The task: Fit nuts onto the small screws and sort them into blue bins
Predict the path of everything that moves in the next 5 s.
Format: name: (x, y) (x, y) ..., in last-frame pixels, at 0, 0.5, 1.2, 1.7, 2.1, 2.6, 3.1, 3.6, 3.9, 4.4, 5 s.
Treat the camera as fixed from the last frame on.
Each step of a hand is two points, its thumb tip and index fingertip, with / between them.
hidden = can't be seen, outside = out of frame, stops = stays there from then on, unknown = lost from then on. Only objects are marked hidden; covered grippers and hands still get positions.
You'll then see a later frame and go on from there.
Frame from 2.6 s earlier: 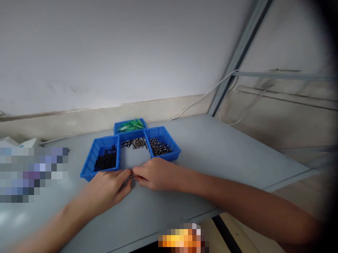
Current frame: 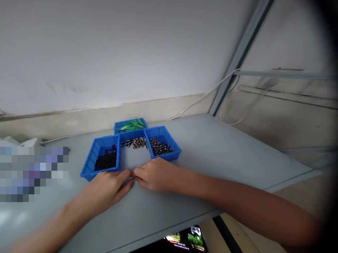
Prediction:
left hand: (130, 182)/(126, 185) (131, 181)/(131, 179) (130, 181)/(126, 184) (131, 180)/(127, 183) (132, 178)/(130, 179) (130, 181)/(127, 183) (131, 182)/(128, 185) (131, 179)/(130, 180) (132, 181)/(131, 182) (131, 180)/(128, 184) (131, 179)/(130, 180)

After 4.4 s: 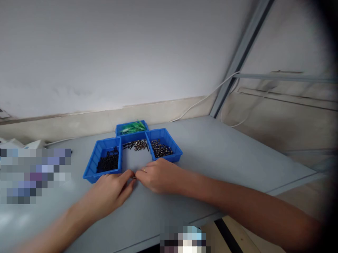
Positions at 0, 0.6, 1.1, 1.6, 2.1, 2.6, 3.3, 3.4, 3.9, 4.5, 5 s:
small black screw with silver nut: (134, 177) (136, 176) (142, 162) hidden hidden hidden hidden hidden hidden hidden hidden
left hand: (133, 182)/(130, 186) (133, 181)/(132, 182) (132, 182)/(132, 182) (133, 189)/(129, 194) (133, 189)/(130, 195) (132, 183)/(131, 183) (133, 184)/(132, 185) (133, 184)/(132, 185) (133, 185)/(132, 185) (132, 183)/(132, 182) (131, 185)/(131, 182)
right hand: (142, 178)/(143, 180) (139, 179)/(141, 180) (144, 163)/(148, 165) (139, 143)/(140, 144) (134, 151)/(133, 153) (135, 179)/(135, 180) (140, 179)/(141, 181) (139, 179)/(140, 181) (137, 179)/(141, 180) (140, 179)/(141, 180) (137, 181)/(140, 180)

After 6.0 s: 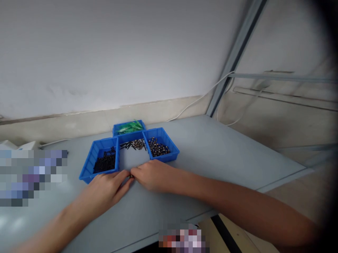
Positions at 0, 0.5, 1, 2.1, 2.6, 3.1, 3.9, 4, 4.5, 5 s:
left hand: (131, 181)/(128, 182) (129, 180)/(126, 182) (129, 181)/(127, 182) (129, 182)/(127, 184) (129, 182)/(126, 184) (129, 182)/(126, 183) (129, 182)/(124, 186) (129, 182)/(124, 186) (131, 185)/(123, 189) (129, 184)/(123, 188)

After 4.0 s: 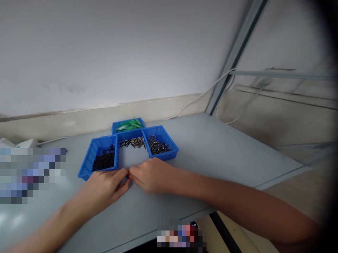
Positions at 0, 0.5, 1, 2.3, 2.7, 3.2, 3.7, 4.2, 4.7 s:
left hand: (128, 180)/(123, 183) (131, 182)/(123, 187) (128, 181)/(122, 185) (131, 183)/(125, 185) (130, 181)/(125, 185) (129, 179)/(122, 188) (128, 180)/(123, 185) (129, 179)/(127, 179) (128, 177)/(127, 175)

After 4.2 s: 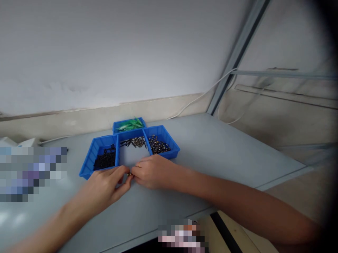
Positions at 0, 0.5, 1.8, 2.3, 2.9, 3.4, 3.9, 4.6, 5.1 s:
left hand: (130, 178)/(128, 179) (128, 177)/(128, 175) (124, 178)/(122, 179) (124, 180)/(124, 179) (126, 179)/(124, 178) (126, 178)/(125, 177) (125, 177)/(127, 175) (124, 176)/(128, 172) (126, 176)/(127, 172)
right hand: (135, 176)/(138, 175) (133, 175)/(134, 176) (130, 178)/(133, 184) (129, 178)/(133, 183) (130, 176)/(135, 182) (134, 176)/(137, 180) (133, 174)/(136, 178) (133, 172)/(135, 176) (133, 171)/(134, 175)

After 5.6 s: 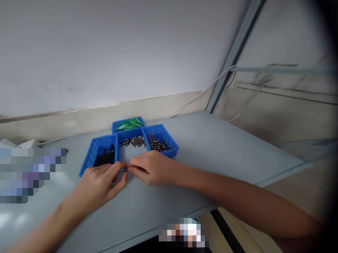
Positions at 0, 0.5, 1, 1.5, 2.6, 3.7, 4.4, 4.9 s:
left hand: (126, 175)/(125, 171) (126, 174)/(126, 170) (125, 173)/(127, 169) (125, 172)/(126, 167) (125, 174)/(123, 174) (126, 176)/(128, 174) (127, 175)/(128, 175) (120, 179)/(127, 176)
right hand: (132, 170)/(134, 174) (133, 170)/(135, 173) (131, 169)/(134, 170) (132, 169)/(134, 170) (132, 171)/(135, 174) (134, 168)/(134, 173) (135, 173)/(133, 174) (135, 176)/(135, 175)

